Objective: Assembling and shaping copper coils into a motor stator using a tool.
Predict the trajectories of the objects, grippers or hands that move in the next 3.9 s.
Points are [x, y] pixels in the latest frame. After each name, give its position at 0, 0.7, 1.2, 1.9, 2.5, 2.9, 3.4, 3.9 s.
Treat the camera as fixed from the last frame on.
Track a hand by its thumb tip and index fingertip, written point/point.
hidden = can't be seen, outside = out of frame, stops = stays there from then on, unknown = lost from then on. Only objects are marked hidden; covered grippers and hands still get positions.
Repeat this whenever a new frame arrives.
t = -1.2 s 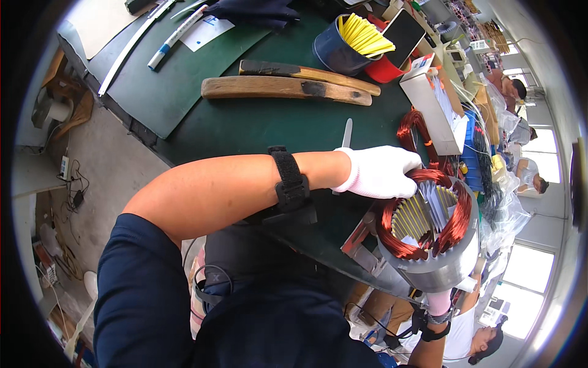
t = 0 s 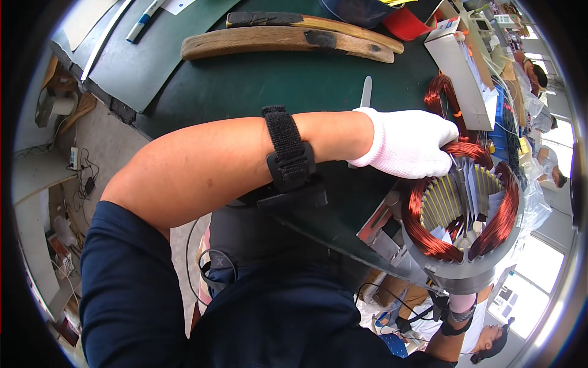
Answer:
thin metal rod tool: hidden hidden [439, 238] [445, 232] [449, 239] [442, 255] [438, 250] [431, 248]
right hand: [438, 251]/[448, 230] [447, 267]/[459, 246] [438, 238]/[446, 251] [446, 246]/[448, 251] [452, 258]/[454, 264] [444, 272]/[453, 281] [438, 271]/[448, 280] [432, 268]/[440, 279]

